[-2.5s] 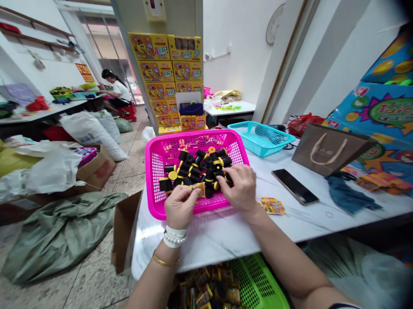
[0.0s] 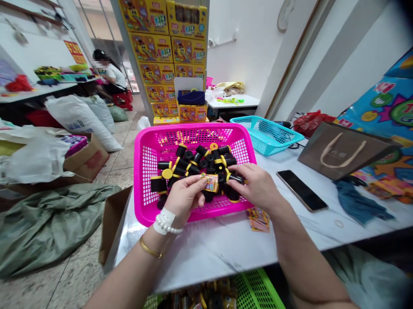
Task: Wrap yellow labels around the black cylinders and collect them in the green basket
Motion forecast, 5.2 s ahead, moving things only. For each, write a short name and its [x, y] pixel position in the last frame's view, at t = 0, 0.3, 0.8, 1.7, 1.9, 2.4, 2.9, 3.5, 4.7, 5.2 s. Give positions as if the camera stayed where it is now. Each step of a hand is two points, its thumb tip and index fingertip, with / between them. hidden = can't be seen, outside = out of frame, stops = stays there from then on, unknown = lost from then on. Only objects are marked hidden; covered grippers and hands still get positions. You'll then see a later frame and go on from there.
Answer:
yellow printed label sleeve: [211, 183] [209, 182] [203, 178] [208, 181] [199, 186] [209, 185] [208, 182] [209, 181] [211, 194] [208, 189]
black cylinder with yellow cap: [235, 178] [232, 171] [218, 179] [217, 182] [203, 187] [212, 185] [211, 183] [211, 182] [213, 193] [211, 189]
left hand: [211, 180]/[210, 182] [210, 181]/[208, 182] [202, 177]/[200, 177] [209, 181]/[209, 174] [214, 188]/[213, 185] [210, 183]/[211, 182] [210, 182]/[208, 171] [211, 185]/[208, 179] [212, 187]/[210, 188] [214, 184]/[214, 184]
right hand: [230, 179]/[229, 169] [236, 172]/[232, 155] [220, 184]/[222, 174] [218, 194]/[219, 177] [215, 195]/[212, 180] [215, 193]/[215, 182] [217, 191]/[220, 180] [214, 192]/[216, 181] [218, 200]/[213, 188] [216, 196]/[215, 184]

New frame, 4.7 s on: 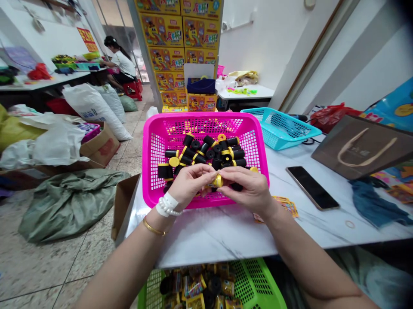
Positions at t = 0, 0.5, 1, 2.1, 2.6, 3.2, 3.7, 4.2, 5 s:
yellow printed label sleeve: hidden hidden hidden hidden hidden hidden [251, 231] [253, 291] outside
left hand: [218, 174]/[216, 176] [220, 171]/[219, 172] [217, 172]/[217, 177] [218, 174]/[213, 180] [223, 182]/[220, 186] [229, 189]/[225, 188] [248, 248]/[245, 226] [231, 283]/[246, 279] outside
right hand: [223, 188]/[218, 175] [221, 184]/[220, 172] [229, 184]/[227, 178] [262, 206]/[259, 205] [260, 212]/[259, 211] [256, 226]/[261, 207] [258, 232]/[261, 209] [264, 288]/[252, 262] outside

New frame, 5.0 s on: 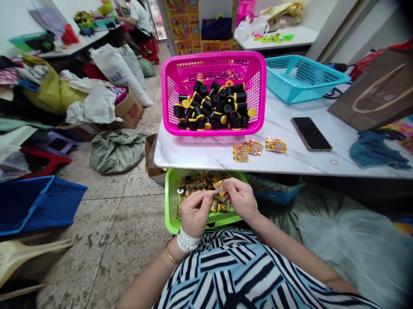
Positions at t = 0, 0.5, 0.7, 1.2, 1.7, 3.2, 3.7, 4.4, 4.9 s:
yellow printed label sleeve: [219, 187] [212, 187] [209, 182] [194, 183] [202, 144] [207, 145] [202, 159] [205, 162] [205, 163]
black cylinder with yellow cap: hidden hidden hidden hidden hidden [252, 109] [229, 139] [216, 163] [215, 162]
left hand: [212, 195]/[217, 194] [209, 189]/[209, 191] [206, 187]/[206, 191] [191, 182]/[194, 183] [197, 144]/[200, 148] [207, 146]/[207, 147] [200, 158]/[199, 160] [205, 162]/[204, 162] [206, 160]/[206, 164]
right hand: [225, 181]/[226, 195] [215, 189]/[218, 199] [211, 187]/[212, 193] [202, 188]/[205, 194] [234, 102]/[224, 97] [251, 109]/[251, 106] [236, 141]/[231, 135] [221, 163]/[218, 157] [219, 159]/[216, 157]

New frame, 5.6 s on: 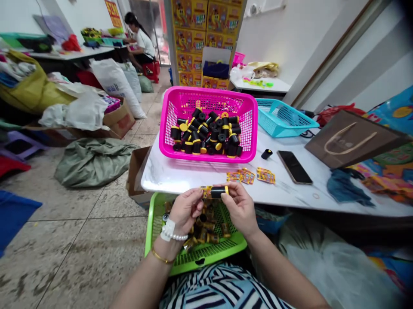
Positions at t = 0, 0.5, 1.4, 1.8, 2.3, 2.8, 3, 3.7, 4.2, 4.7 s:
yellow printed label sleeve: [206, 192] [206, 194] [208, 210] [214, 218] [211, 221] [203, 224] [202, 225] [201, 235] [203, 237] [205, 238]
black cylinder with yellow cap: [219, 191] [218, 193] [213, 210] [216, 218] [213, 221] [206, 225] [205, 225] [203, 235] stops
left hand: [206, 190]/[204, 194] [204, 191]/[201, 197] [217, 210]/[217, 207] [216, 217]/[217, 215] [215, 231]/[215, 218] [210, 223]/[209, 220] [209, 225]/[207, 222] [204, 238]/[207, 229] [205, 227]/[205, 233] [203, 229]/[203, 241]
right hand: [223, 193]/[223, 186] [222, 196]/[221, 188] [213, 221]/[213, 204] [224, 226]/[222, 215] [217, 224]/[215, 219] [211, 231]/[210, 217] [211, 231]/[210, 220] [210, 242]/[206, 231] stops

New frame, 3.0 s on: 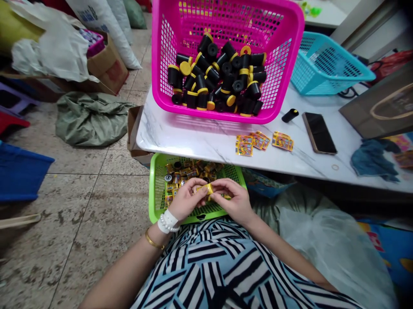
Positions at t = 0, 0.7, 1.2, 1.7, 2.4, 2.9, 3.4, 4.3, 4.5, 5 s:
yellow printed label sleeve: [203, 189] [201, 197] [204, 200] [205, 200] [208, 193] [210, 192] [212, 199] [212, 205] [210, 196] [209, 192]
black cylinder with yellow cap: [206, 189] [204, 198] [205, 200] [206, 200] [209, 194] [212, 192] [214, 200] [214, 206] [211, 197] [210, 191]
left hand: [210, 189]/[208, 186] [205, 201]/[208, 192] [206, 191]/[206, 195] [204, 192]/[203, 202] [209, 186]/[205, 200] [207, 188]/[208, 191] [213, 187]/[212, 194] [212, 196]/[213, 200] [210, 191]/[212, 193] [216, 193]/[215, 190]
right hand: [212, 195]/[212, 185] [211, 204]/[207, 194] [212, 204]/[206, 194] [212, 206]/[206, 196] [213, 201]/[210, 190] [215, 201]/[212, 187] [216, 202]/[214, 196] [214, 208]/[212, 202] [218, 199]/[217, 197] [215, 200]/[216, 192]

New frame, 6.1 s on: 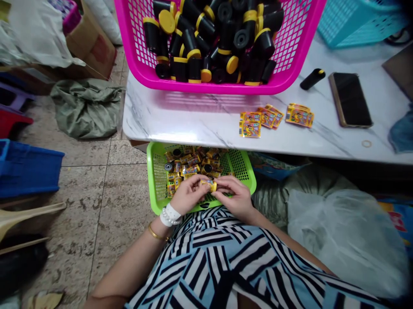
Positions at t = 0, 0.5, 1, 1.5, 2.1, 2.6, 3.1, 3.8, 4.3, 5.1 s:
yellow printed label sleeve: hidden hidden [251, 125] [247, 126] [231, 134] [206, 172] [200, 169] [185, 157] [179, 131] [183, 134]
black cylinder with yellow cap: hidden hidden hidden hidden hidden hidden hidden [254, 65] [222, 105] [206, 128]
left hand: [211, 187]/[210, 182] [210, 187]/[212, 180] [201, 175]/[196, 168] [221, 170]/[220, 169] [230, 143]/[219, 137] [194, 160]/[196, 170] [198, 173]/[201, 170] [184, 156]/[189, 154] [177, 130]/[176, 134] [181, 133]/[182, 136]
right hand: [214, 194]/[214, 184] [213, 194]/[211, 182] [238, 160]/[239, 146] [247, 131]/[247, 126] [241, 140]/[236, 138] [215, 161]/[222, 177] [209, 171]/[208, 179] [241, 77]/[256, 83] [220, 112]/[229, 100] [207, 133]/[206, 122]

